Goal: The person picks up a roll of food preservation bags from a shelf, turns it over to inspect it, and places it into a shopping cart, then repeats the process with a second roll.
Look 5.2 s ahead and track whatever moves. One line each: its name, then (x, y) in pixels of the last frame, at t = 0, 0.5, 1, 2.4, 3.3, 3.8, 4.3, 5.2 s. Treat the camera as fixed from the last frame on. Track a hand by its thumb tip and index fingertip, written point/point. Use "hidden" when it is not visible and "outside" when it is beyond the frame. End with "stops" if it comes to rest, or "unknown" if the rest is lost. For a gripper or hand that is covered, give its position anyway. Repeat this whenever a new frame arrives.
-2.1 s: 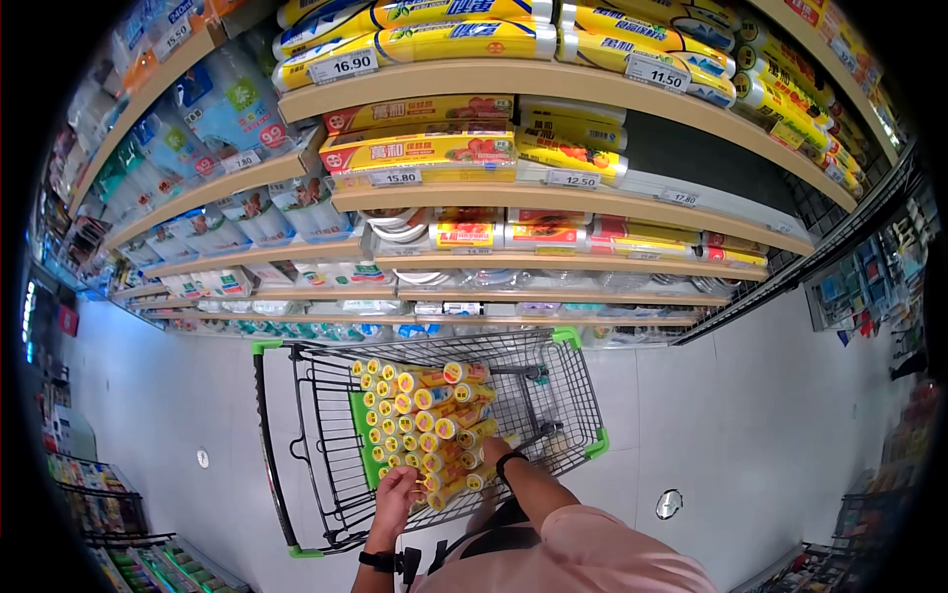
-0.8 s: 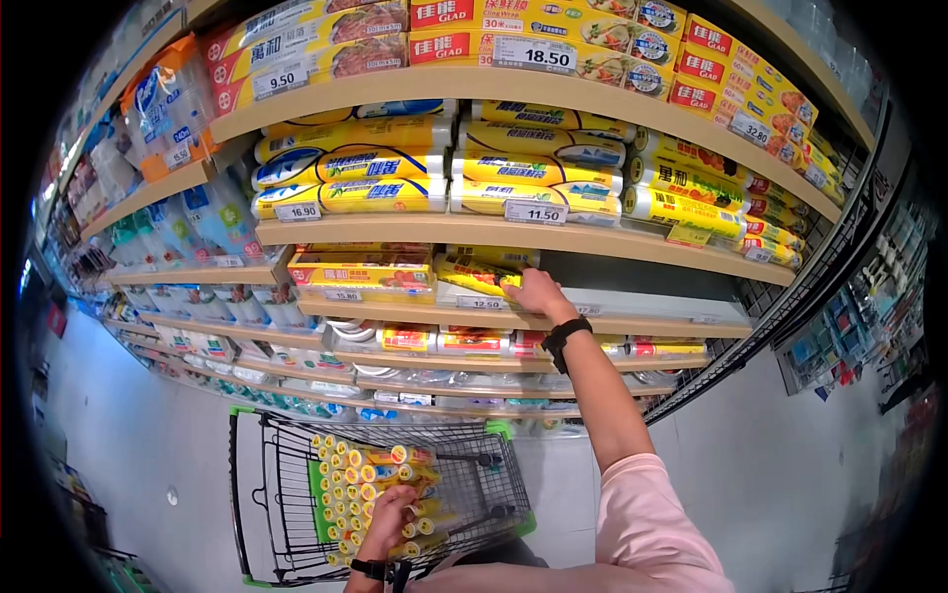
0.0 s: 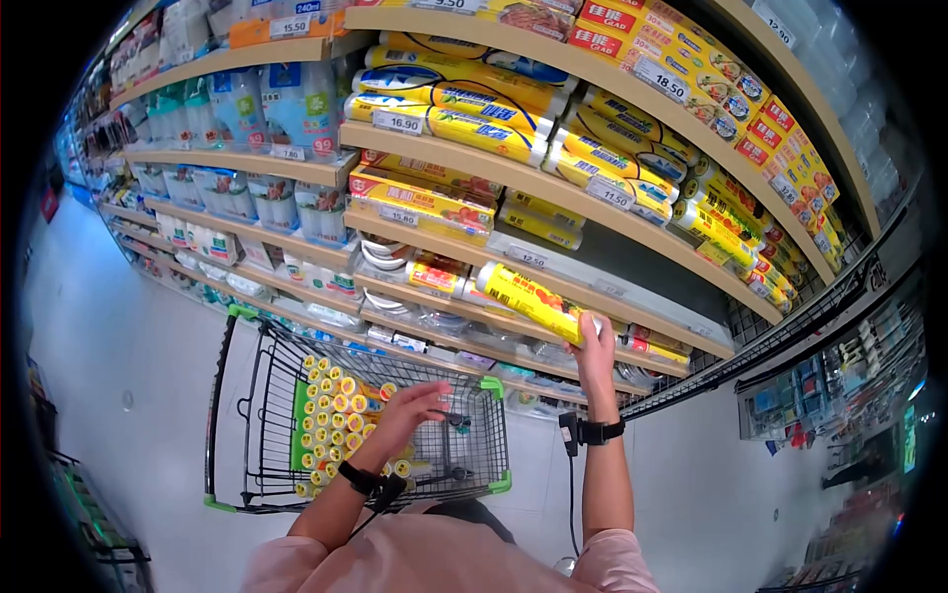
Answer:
yellow roll of food preservation bags: (536, 304) (443, 383) (412, 390) (440, 432) (431, 398) (434, 382) (383, 391) (390, 398)
left hand: (433, 396)/(445, 384) (384, 380)/(389, 355) (341, 382)/(358, 368) (435, 471)/(404, 421) (366, 383)/(392, 397) (372, 390)/(395, 407) (366, 388)/(360, 372) (367, 410)/(374, 387)
right hand: (586, 315)/(581, 313) (503, 392)/(509, 368) (486, 401)/(491, 371) (479, 411)/(469, 383) (424, 429)/(445, 380) (405, 409)/(427, 372) (403, 431)/(417, 381) (441, 411)/(452, 381)

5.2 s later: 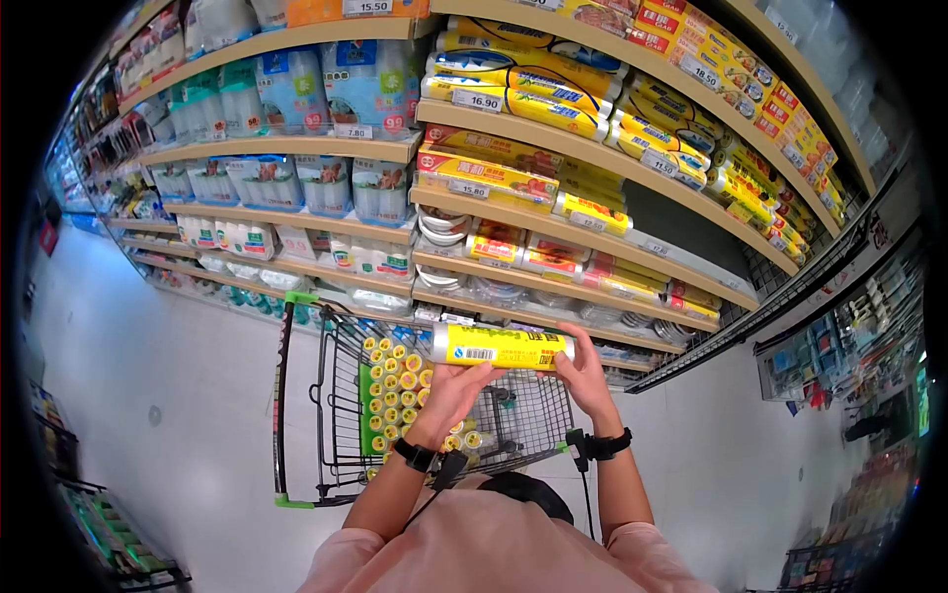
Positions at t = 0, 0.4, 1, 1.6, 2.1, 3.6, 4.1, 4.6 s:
yellow roll of food preservation bags: (504, 348) (515, 364) (560, 379) (557, 370) (529, 381) (488, 405) (503, 375) hidden
left hand: (485, 362)/(487, 340) (468, 354)/(499, 347) (534, 395)/(534, 348) (531, 409)/(532, 361) (424, 419)/(416, 406) (423, 422)/(421, 416) (472, 406)/(466, 386) (521, 386)/(517, 378)
right hand: (555, 353)/(558, 326) (561, 373)/(568, 335) (572, 359)/(568, 325) (550, 405)/(554, 350) (535, 402)/(545, 379) (492, 424)/(491, 417) (569, 378)/(568, 372) (634, 243)/(638, 231)

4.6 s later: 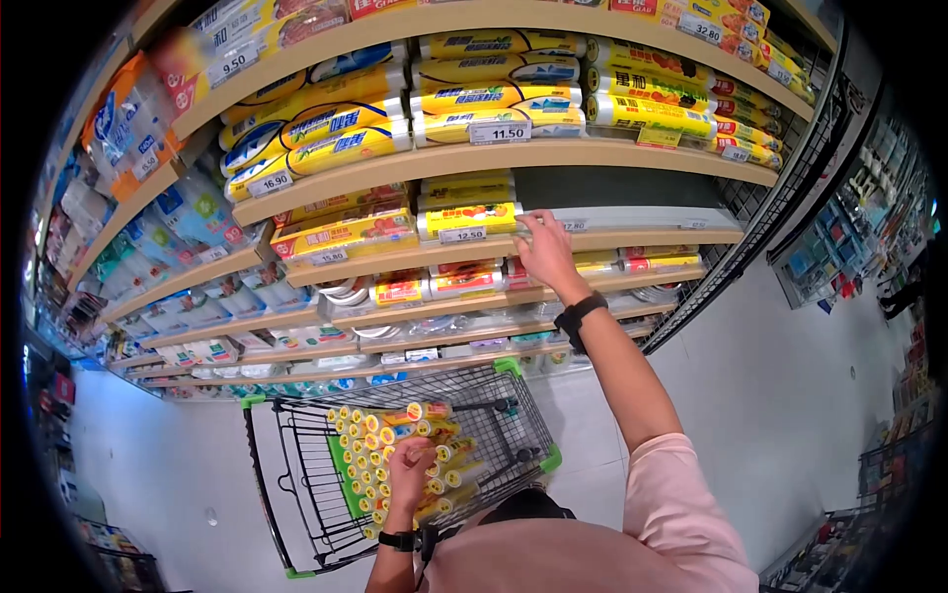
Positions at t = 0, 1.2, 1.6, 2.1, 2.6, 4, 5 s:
yellow roll of food preservation bags: (471, 221) (526, 220) (504, 321) (479, 359) (442, 383) (380, 453) (439, 437)
left hand: (431, 450)/(426, 441) (468, 405)/(464, 406) (439, 350)/(423, 323) (426, 387)/(405, 347) (387, 411)/(374, 375) (365, 495)/(326, 462) (386, 481)/(377, 469)
right hand: (518, 241)/(520, 223) (571, 217)/(561, 218) (563, 325)/(544, 316) (556, 337)/(541, 316) (508, 384)/(518, 331) (439, 406)/(424, 393) (441, 451)/(443, 416)

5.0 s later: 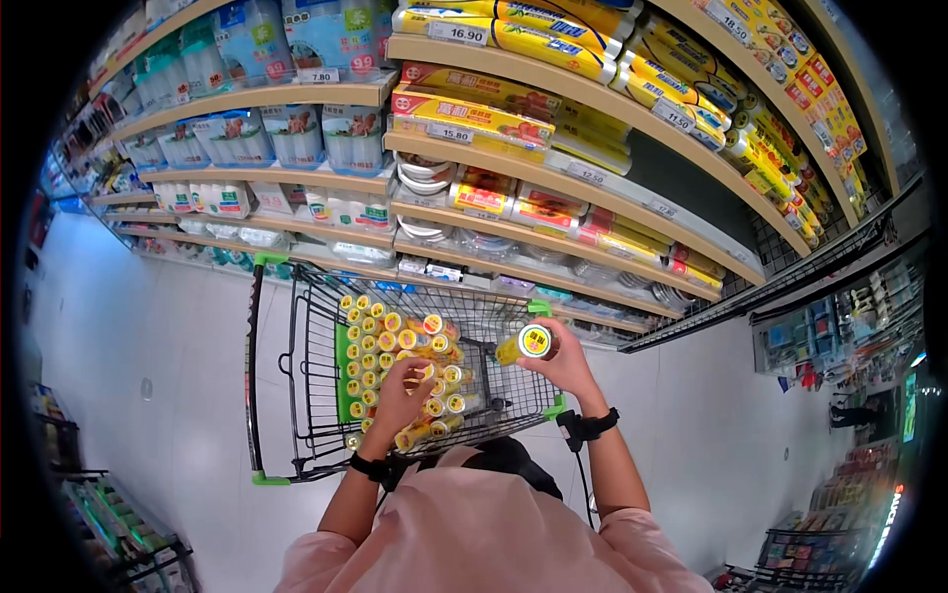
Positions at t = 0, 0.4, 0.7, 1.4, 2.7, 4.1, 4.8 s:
yellow roll of food preservation bags: (524, 345) (506, 348) (483, 348) (463, 353) hidden hidden hidden
yellow roll of food preservation bags: (591, 153) (591, 153) (591, 153) (591, 153) (592, 149) (623, 227) (544, 322)
left hand: (433, 384)/(425, 367) (426, 400)/(420, 389) (423, 411)/(416, 400) (421, 402)/(415, 390) (532, 333)/(529, 328) (545, 304)/(540, 295) (493, 348)/(488, 301)
right hand: (520, 361)/(532, 326) (506, 357)/(514, 335) (488, 356)/(487, 335) (470, 370)/(473, 345) (639, 176)/(642, 167) (681, 244)/(674, 234) (616, 329)/(606, 304)

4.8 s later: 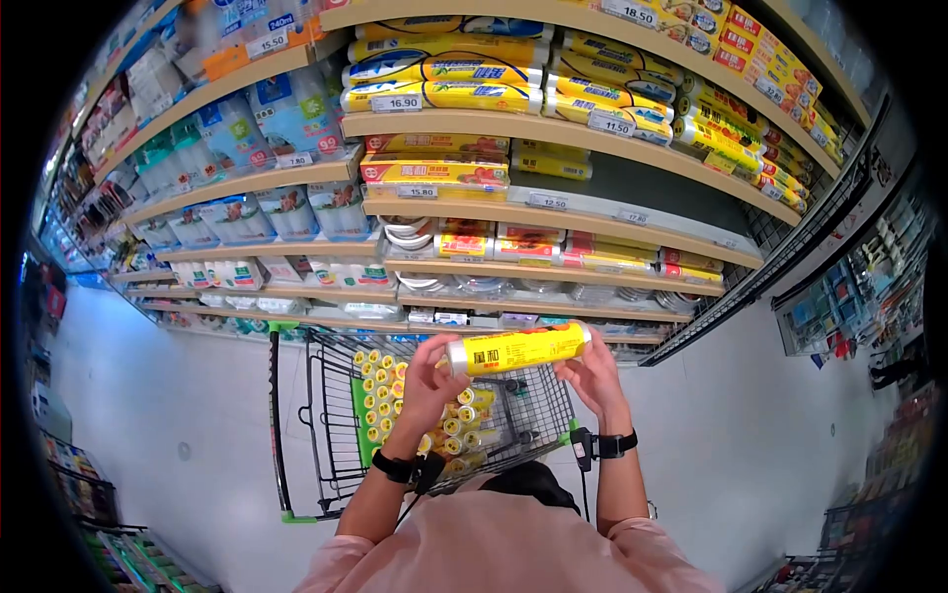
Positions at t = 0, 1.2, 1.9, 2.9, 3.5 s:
yellow roll of food preservation bags: (518, 348) (515, 361) (494, 350) (497, 394) (511, 375)
left hand: (466, 377)/(455, 336) (494, 405)/(464, 353) (425, 358)/(432, 339) (498, 412)/(486, 377) (421, 411)/(417, 404)
right hand: (582, 343)/(573, 321) (566, 346)/(550, 322) (525, 380)/(539, 327) (490, 413)/(490, 375) (514, 381)/(520, 359)

